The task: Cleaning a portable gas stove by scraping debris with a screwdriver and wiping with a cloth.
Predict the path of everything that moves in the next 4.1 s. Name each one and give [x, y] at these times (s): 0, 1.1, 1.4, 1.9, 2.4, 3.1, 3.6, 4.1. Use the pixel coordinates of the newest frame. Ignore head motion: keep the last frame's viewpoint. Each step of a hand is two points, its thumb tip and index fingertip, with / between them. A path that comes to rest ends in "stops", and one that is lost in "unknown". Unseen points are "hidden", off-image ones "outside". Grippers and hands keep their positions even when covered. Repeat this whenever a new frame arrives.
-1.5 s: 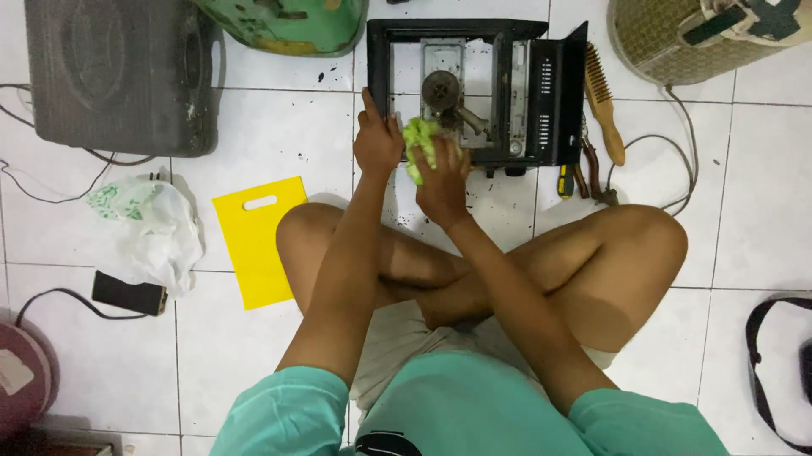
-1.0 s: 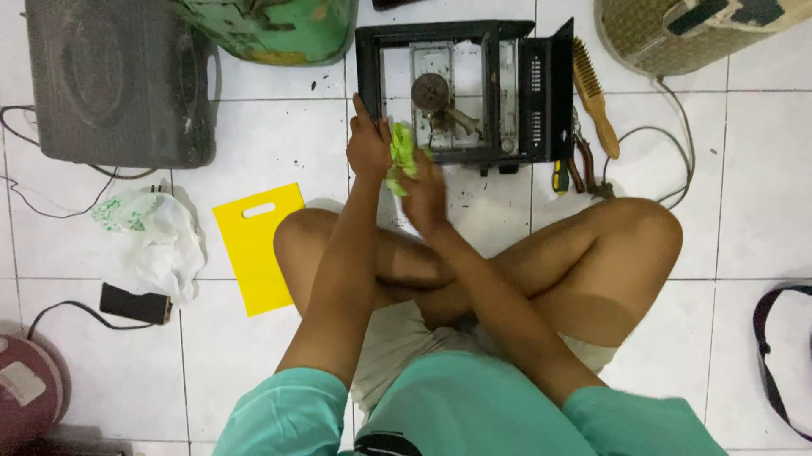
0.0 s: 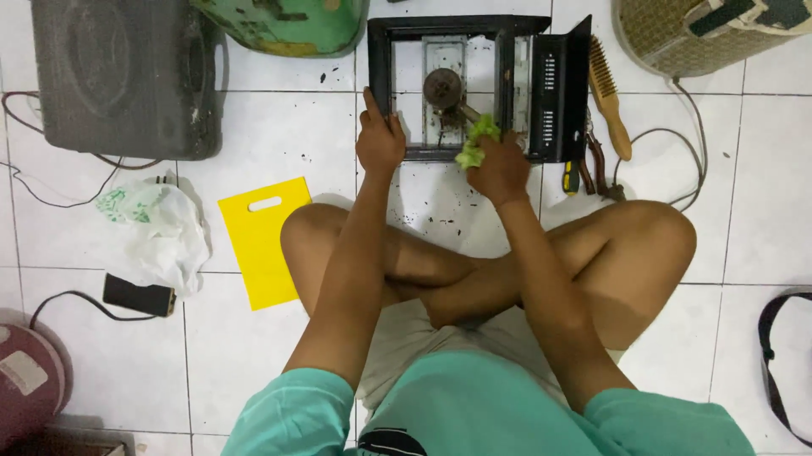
lime green cloth: [477, 139] [425, 144] [434, 141] [477, 136] [410, 144] [419, 146] [402, 142] [471, 140]
right hand: [475, 167]/[479, 139] [425, 172]/[422, 145] [434, 164]/[428, 144] [479, 168]/[476, 144] [419, 175]/[408, 153] [427, 166]/[414, 153] [400, 166]/[398, 143] [470, 160]/[470, 140]

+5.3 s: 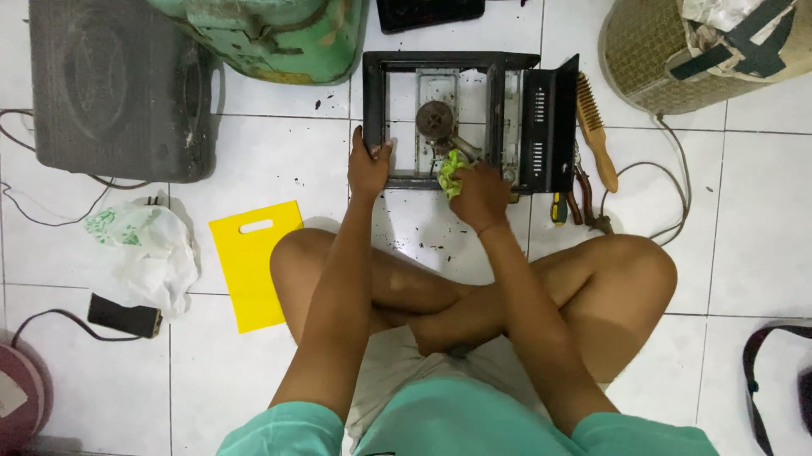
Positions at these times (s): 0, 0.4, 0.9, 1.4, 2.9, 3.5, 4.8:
lime green cloth: [453, 172] [411, 171] [401, 171] [400, 168] [432, 169] [403, 171] [488, 171]
right hand: [461, 199]/[455, 177] [417, 198]/[413, 172] [402, 201]/[396, 173] [401, 195]/[396, 173] [436, 191]/[432, 167] [410, 198]/[399, 172] [481, 193]/[496, 164]

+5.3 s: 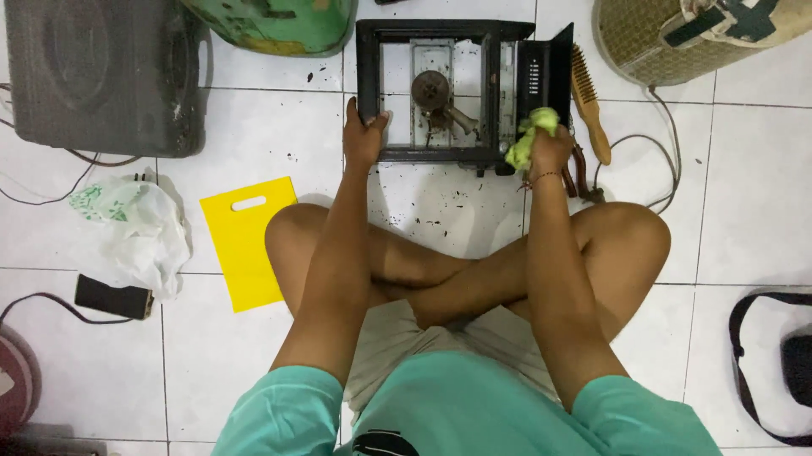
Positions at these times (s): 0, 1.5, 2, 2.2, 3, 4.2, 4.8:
black portable gas stove: [462, 92] [464, 92] [464, 101] [460, 98] [437, 128] stops
lime green cloth: [530, 138] [521, 131] [518, 61] [515, 99] [495, 80] [504, 52] [477, 68]
left hand: [384, 110]/[353, 99] [384, 111]/[353, 101] [385, 121]/[355, 106] [379, 122]/[357, 104] [352, 141]/[334, 132] [353, 148]/[334, 133] [351, 148]/[335, 134]
right hand: [544, 124]/[564, 125] [509, 120]/[527, 101] [510, 104]/[508, 74] [517, 101]/[515, 82] [487, 91]/[489, 79] [504, 76]/[510, 39] [492, 71]/[495, 66]

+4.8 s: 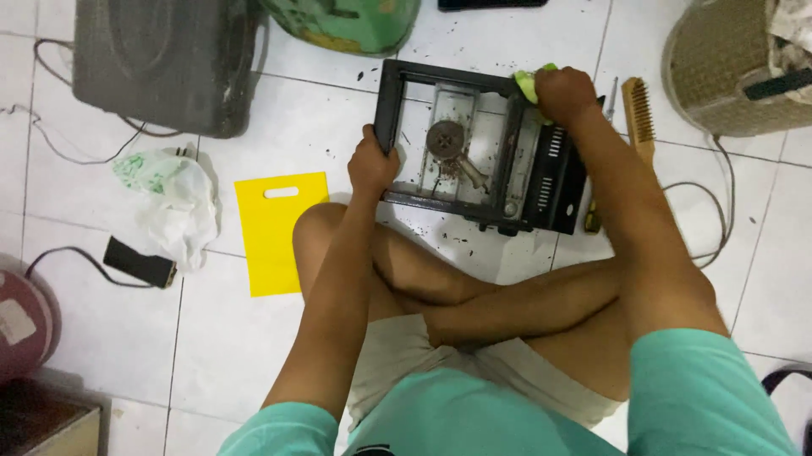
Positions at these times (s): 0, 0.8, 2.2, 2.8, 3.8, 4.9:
right hand: [546, 90]/[550, 85] [550, 100]/[546, 72] [547, 94]/[550, 79] [545, 85]/[549, 73] [550, 90]/[567, 86] [536, 85]/[573, 89]

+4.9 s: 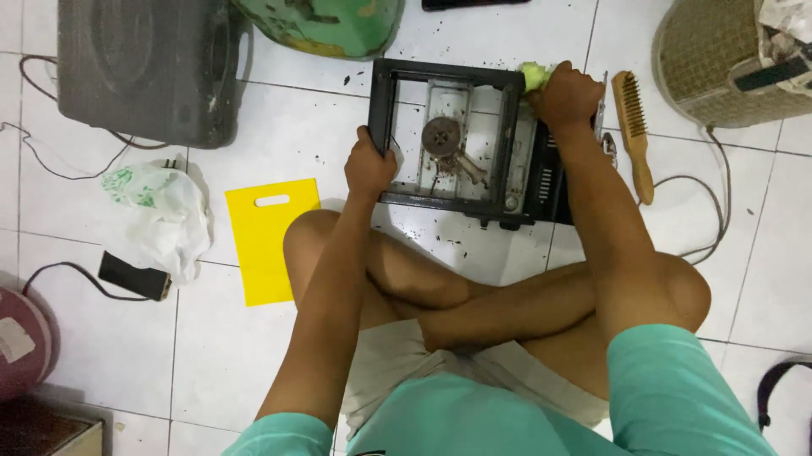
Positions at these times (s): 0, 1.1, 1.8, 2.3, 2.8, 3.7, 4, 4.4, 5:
lime green cloth: [534, 76] [525, 77] [526, 71] [529, 76] [538, 79] [548, 93] [643, 46] [542, 104] [559, 104]
right hand: [528, 79]/[565, 81] [535, 82]/[548, 74] [531, 81]/[552, 71] [537, 85]/[555, 68] [537, 88]/[568, 78] [560, 75]/[575, 67] [625, 62]/[643, 43] [538, 140]/[539, 137] [584, 112]/[597, 106]

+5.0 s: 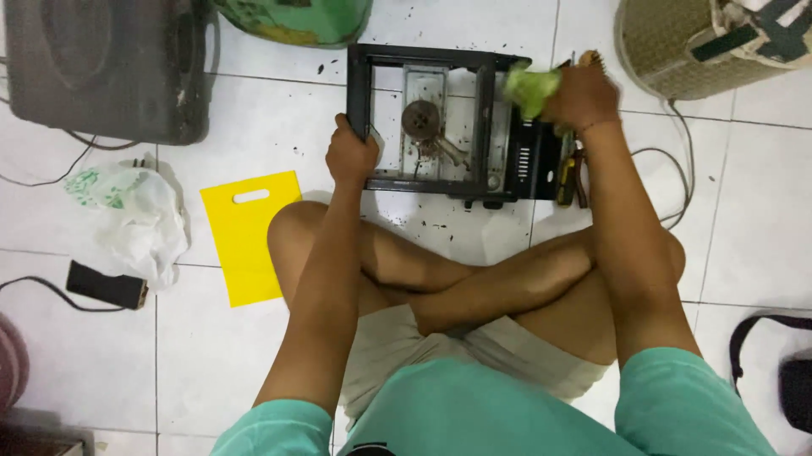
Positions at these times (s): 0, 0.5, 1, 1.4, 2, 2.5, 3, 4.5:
lime green cloth: [530, 90] [517, 135] [512, 113] [520, 93] [515, 105] [505, 141] [518, 150] [529, 117]
right hand: [554, 97]/[566, 90] [536, 158]/[537, 158] [514, 145]/[513, 120] [539, 119]/[532, 103] [521, 135]/[522, 139] [525, 172]/[521, 171] [517, 179]/[513, 161] [530, 160]/[525, 135]

